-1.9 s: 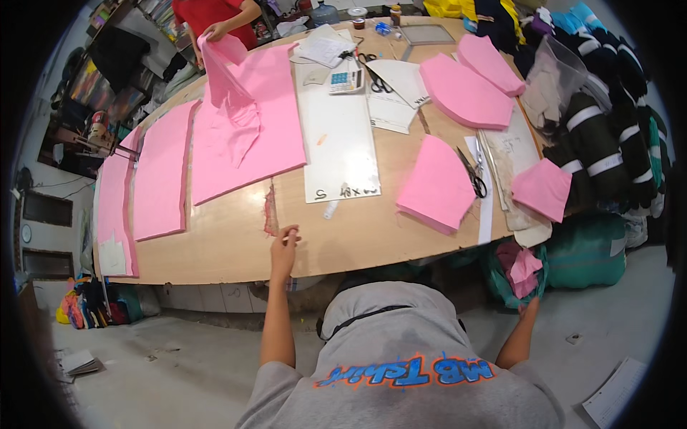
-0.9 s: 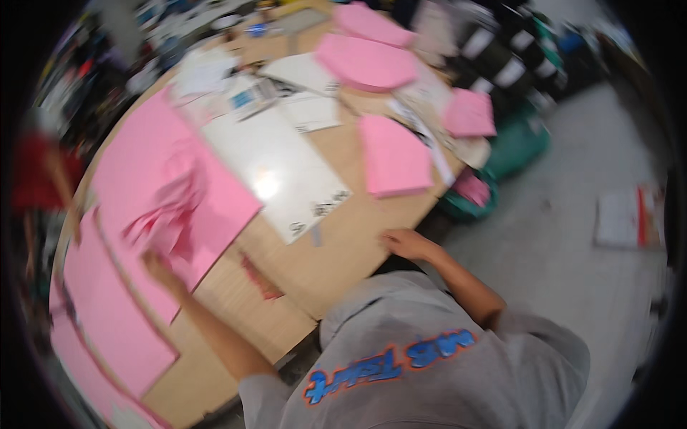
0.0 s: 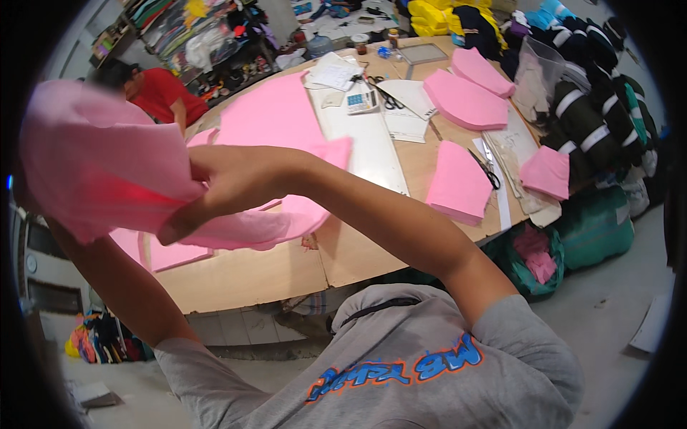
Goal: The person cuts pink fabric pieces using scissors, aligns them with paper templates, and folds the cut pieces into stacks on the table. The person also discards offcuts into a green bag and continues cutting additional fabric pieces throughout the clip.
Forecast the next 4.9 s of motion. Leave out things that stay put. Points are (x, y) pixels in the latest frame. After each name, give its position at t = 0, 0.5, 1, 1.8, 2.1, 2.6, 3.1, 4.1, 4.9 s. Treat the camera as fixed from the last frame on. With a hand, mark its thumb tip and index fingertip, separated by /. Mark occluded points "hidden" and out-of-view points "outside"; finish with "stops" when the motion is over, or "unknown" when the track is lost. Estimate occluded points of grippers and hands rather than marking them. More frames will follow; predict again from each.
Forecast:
large irregular pink fabric remnant: (134, 177) (105, 157) (132, 216) (326, 247) (325, 240) (342, 242) (318, 256) (325, 255) (338, 244)

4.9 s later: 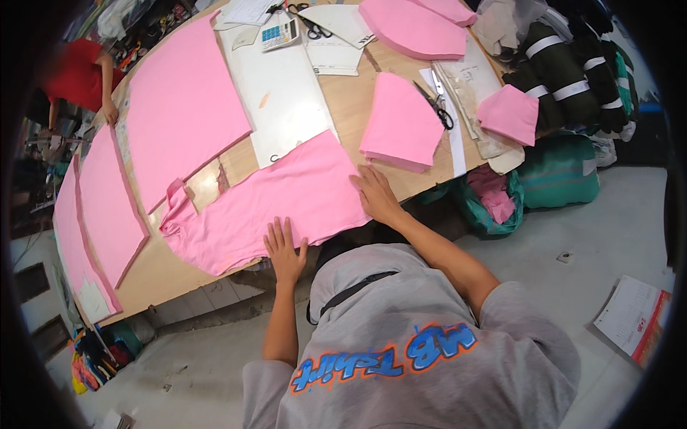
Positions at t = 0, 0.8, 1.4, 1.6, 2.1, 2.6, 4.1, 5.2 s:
small pink sleeve piece: (403, 119) (403, 119) (401, 117) (401, 117) (397, 115) (443, 141) (331, 185) (330, 191)
left hand: (303, 239)/(285, 218) (326, 184)/(313, 163) unknown
right hand: (364, 189)/(355, 174) (367, 149)/(364, 141) (375, 151)/(370, 145) (367, 150)/(369, 145) (386, 138)/(389, 127) (470, 131)/(456, 120) (363, 186)/(364, 186) (361, 194)/(367, 192)

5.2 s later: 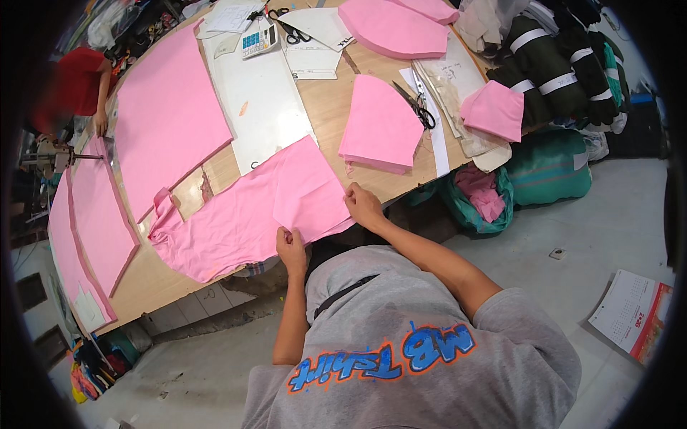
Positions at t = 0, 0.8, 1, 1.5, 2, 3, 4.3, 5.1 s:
large irregular pink fabric remnant: (245, 218) (245, 218) (245, 218) (237, 227) (239, 230) (243, 228) (263, 233) (261, 243)
small pink sleeve piece: (311, 196) (311, 206) (307, 207) (303, 207) (303, 208) (308, 218) stops
black tailor scissors: (418, 108) (418, 108) (418, 108) (418, 108) (418, 108) (418, 108) (442, 132) (385, 231)
left hand: (293, 227)/(292, 235) (295, 237)/(290, 244) (302, 248)/(298, 255) (304, 241)/(304, 241) (308, 245)/(308, 243) (312, 261)/(312, 256) (343, 241)/(340, 238) (349, 241)/(350, 241)
right hand: (344, 198)/(350, 195) (349, 200)/(352, 195) (331, 209)/(322, 198) (310, 208)/(293, 196) (310, 208)/(291, 195) (329, 168)/(319, 154) (446, 139)/(436, 137) (397, 241)/(411, 224)

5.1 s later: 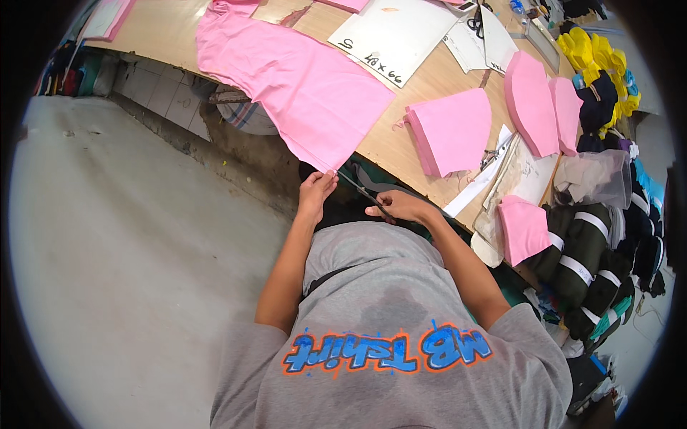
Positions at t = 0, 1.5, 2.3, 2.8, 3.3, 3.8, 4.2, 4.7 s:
black tailor scissors: (367, 195) (354, 182) (351, 178) (355, 180) (348, 176) (345, 171) (344, 171) (338, 166)
left hand: (331, 172)/(331, 173) (335, 172)/(334, 176) (337, 173)/(335, 176) (317, 160)/(321, 159) stops
right hand: (365, 213)/(387, 215) (350, 196)/(374, 197) (344, 189)/(370, 189) (347, 192)/(368, 192) (346, 190)/(367, 189) (340, 183)/(363, 184) (342, 186)/(363, 185) (335, 181)/(357, 180)

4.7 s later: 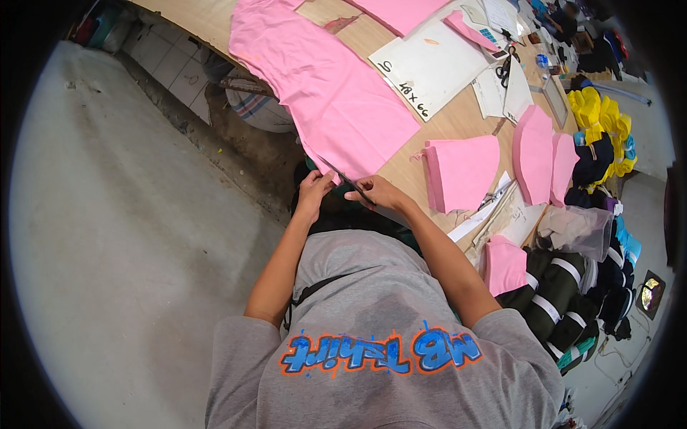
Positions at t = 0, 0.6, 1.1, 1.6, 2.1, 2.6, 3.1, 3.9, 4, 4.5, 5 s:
large irregular pink fabric remnant: (317, 86) (316, 80) (315, 82) (316, 81) (317, 80) (316, 79) (316, 79) (318, 77) (318, 75) (308, 81) (303, 80)
black tailor scissors: (352, 184) (351, 185) (348, 183) (343, 177) (345, 178) (341, 176) (339, 175) (338, 176) (342, 181) (387, 148) (408, 110)
left hand: (332, 171)/(332, 172) (314, 153)/(317, 154) (313, 155)/(314, 157) (315, 156)/(315, 157) (307, 148)/(309, 150) (307, 149)/(310, 151) (307, 150)/(310, 151) (302, 148)/(307, 149) (299, 146)/(304, 147) (311, 134)/(313, 138) (308, 136)/(309, 139)
right hand: (346, 198)/(366, 200) (345, 198)/(364, 201) (343, 195)/(361, 199) (337, 190)/(355, 193) (340, 193)/(358, 196) (333, 187)/(351, 191) (333, 188)/(355, 189) (332, 188)/(353, 191) (336, 195)/(357, 198) (376, 170)/(395, 163) (407, 131)/(417, 124)

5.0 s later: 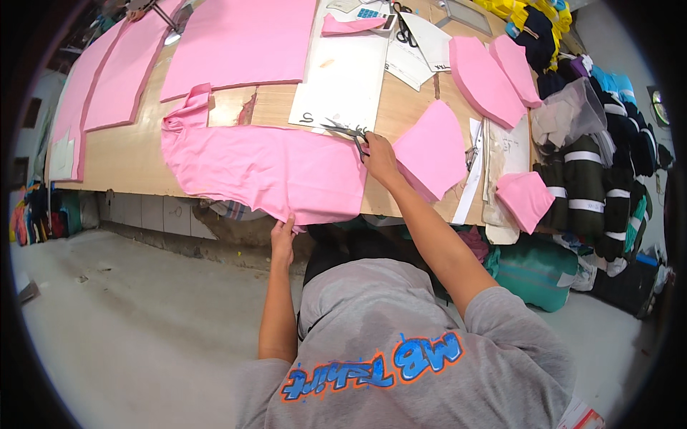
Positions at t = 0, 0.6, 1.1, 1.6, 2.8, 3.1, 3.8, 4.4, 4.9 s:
large irregular pink fabric remnant: (258, 169) (266, 164) (267, 152) stops
small pink sleeve piece: (324, 182) (336, 164) (338, 157) stops
black tailor scissors: (352, 135) (342, 97) (371, 180) (356, 235) (316, 226) (317, 227) (320, 224) (326, 212) (329, 213)
left hand: (292, 213)/(295, 212) (310, 203)/(314, 209) (295, 210)/(287, 205) (258, 154)/(245, 135) (296, 197)/(297, 172) unknown
right hand: (364, 152)/(367, 141) (356, 115)/(359, 108) (365, 203)/(383, 201) (347, 251)/(367, 257) (303, 232)/(314, 246) (305, 234)/(316, 247) (307, 233)/(317, 246) (317, 226)/(334, 235) (319, 228)/(338, 234)

